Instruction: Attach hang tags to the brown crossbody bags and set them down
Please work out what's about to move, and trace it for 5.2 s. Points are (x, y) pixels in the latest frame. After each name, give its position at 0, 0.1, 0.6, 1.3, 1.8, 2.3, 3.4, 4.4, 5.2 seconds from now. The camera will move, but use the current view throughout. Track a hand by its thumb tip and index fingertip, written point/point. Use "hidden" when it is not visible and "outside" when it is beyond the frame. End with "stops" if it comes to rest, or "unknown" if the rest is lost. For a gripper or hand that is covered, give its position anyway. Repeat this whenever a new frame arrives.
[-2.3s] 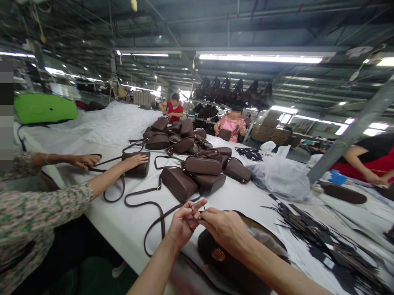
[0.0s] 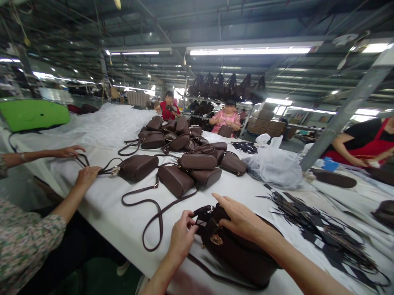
brown crossbody bag with gold emblem: (240, 246) (241, 247) (242, 241) (246, 246) (267, 269) (274, 262) (274, 254) (255, 226) (260, 228)
black hang tag: (201, 218) (196, 223) (177, 257) (189, 268) outside hidden (207, 237) (208, 218) (211, 218)
left hand: (195, 228)/(195, 218) (191, 227)/(190, 220) (166, 260)/(173, 248) (171, 231)/(175, 228) (182, 215)/(187, 209) (183, 200)/(190, 190) (224, 192)/(224, 195) (199, 152)/(201, 156) (232, 164)/(221, 167)
right hand: (226, 220)/(213, 195) (226, 220)/(212, 197) (226, 221)/(212, 201) (213, 294)/(202, 274) outside outside (295, 186)/(282, 189) (269, 190)/(261, 192) (264, 163)/(259, 166)

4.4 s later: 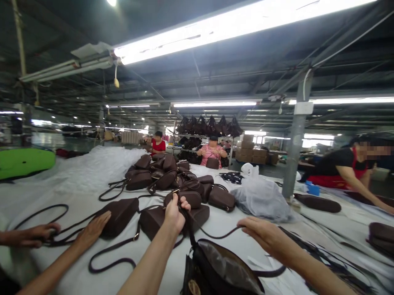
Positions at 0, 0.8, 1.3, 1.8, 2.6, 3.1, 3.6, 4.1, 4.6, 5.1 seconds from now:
black hang tag: (187, 275) (189, 274) (189, 273) (191, 274) (193, 276) (199, 274) (202, 273) (199, 275) (196, 278) (187, 278)
white paper strip: hidden hidden hidden hidden hidden hidden outside outside (297, 289) (300, 268)
left hand: (178, 193)/(179, 197) (205, 204)/(197, 207) (191, 182)/(189, 197) (226, 216)/(221, 207) (229, 227)/(228, 222) (225, 221)/(214, 219) (227, 223)/(216, 222) (224, 223)/(213, 222) stops
right hand: (243, 229)/(239, 232) (234, 199)/(233, 202) (224, 215)/(223, 221) (222, 206)/(226, 211) (230, 209)/(227, 207) (288, 267)/(291, 266) outside outside unknown

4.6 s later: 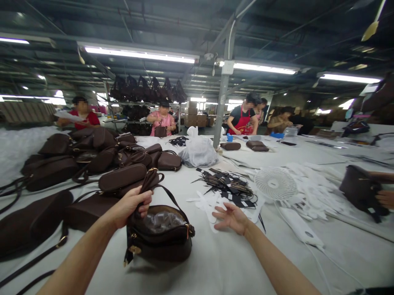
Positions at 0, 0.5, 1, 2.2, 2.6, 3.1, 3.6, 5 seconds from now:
brown crossbody bag with gold emblem: (160, 235) (156, 241) (151, 253) (151, 252) (150, 247) (151, 245) (155, 249) (158, 251)
black hang tag: (127, 256) (118, 262) hidden (103, 277) (104, 261) (106, 244) hidden (109, 251)
white paper strip: (214, 207) (215, 195) hidden (176, 225) (166, 228) (173, 222) (154, 208) (163, 198)
left hand: (156, 192)/(148, 195) (157, 191)/(150, 193) (155, 203)/(154, 197) (156, 207)/(166, 198) (154, 211)/(159, 179) (154, 188)/(159, 196) (154, 189)/(159, 195) (154, 199)/(158, 201)

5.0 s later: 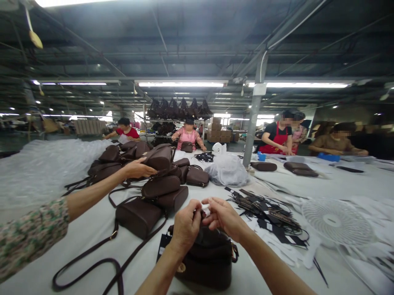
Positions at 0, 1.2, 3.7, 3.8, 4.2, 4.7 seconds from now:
brown crossbody bag with gold emblem: (204, 261) (201, 260) (205, 243) (208, 246) (210, 244) (213, 244)
black hang tag: (164, 247) (161, 257) (167, 240) (169, 235) (176, 226) hidden
white paper strip: (206, 210) (199, 200) hidden hidden hidden hidden
left hand: (198, 210)/(201, 212) (202, 209)/(212, 199) (208, 260)/(202, 256) (201, 258)/(198, 250) (203, 247)/(199, 243) (205, 248)/(205, 247)
right hand: (204, 201)/(203, 205) (195, 197)/(192, 198) unknown

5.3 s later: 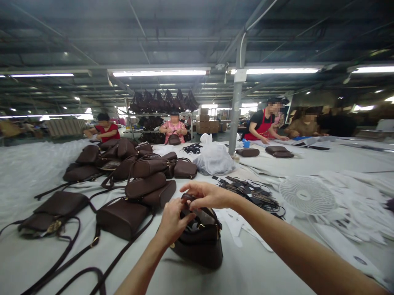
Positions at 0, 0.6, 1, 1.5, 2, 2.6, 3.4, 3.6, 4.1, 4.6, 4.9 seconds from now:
brown crossbody bag with gold emblem: (197, 238) (198, 234) (197, 236) (195, 234) (196, 233) (199, 241) (210, 250) (203, 235) (202, 240) (216, 255) (210, 255)
black hang tag: hidden hidden hidden (163, 233) (164, 234) (162, 233) (169, 232) (170, 216) (177, 229) (185, 246) (190, 257)
left hand: (192, 214)/(191, 209) (194, 210)/(192, 209) (180, 202)/(184, 200) (214, 230)/(215, 236) (212, 230)/(218, 220) (203, 213)/(204, 219) (207, 207)/(209, 213) (202, 200)/(205, 206) (183, 201)/(187, 206) (183, 218)/(184, 222) (185, 215)/(187, 217)
right hand: (192, 209)/(180, 194) (202, 189)/(193, 180) (203, 199)/(191, 187) (210, 212)/(206, 207) (219, 250)/(214, 220) (207, 233)/(209, 232) (222, 237)/(226, 239) (214, 227)/(217, 230) (209, 237)/(211, 239) (237, 243)/(239, 243) (218, 229)/(215, 218)

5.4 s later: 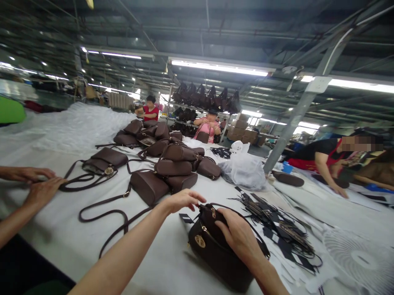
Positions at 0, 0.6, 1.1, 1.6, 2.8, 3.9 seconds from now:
brown crossbody bag with gold emblem: (222, 250) (231, 259) (240, 263) (245, 263) (242, 258) (243, 265)
left hand: (202, 205)/(208, 205) (214, 250)/(215, 236) (233, 265)/(234, 246) (234, 270)/(245, 267) (237, 264)/(235, 249) (234, 266)/(248, 257)
right hand: (220, 221)/(216, 214) (232, 243)/(229, 241) (243, 250)/(248, 237) (250, 255)/(254, 242) (241, 260)/(236, 239) (259, 254)/(250, 255)

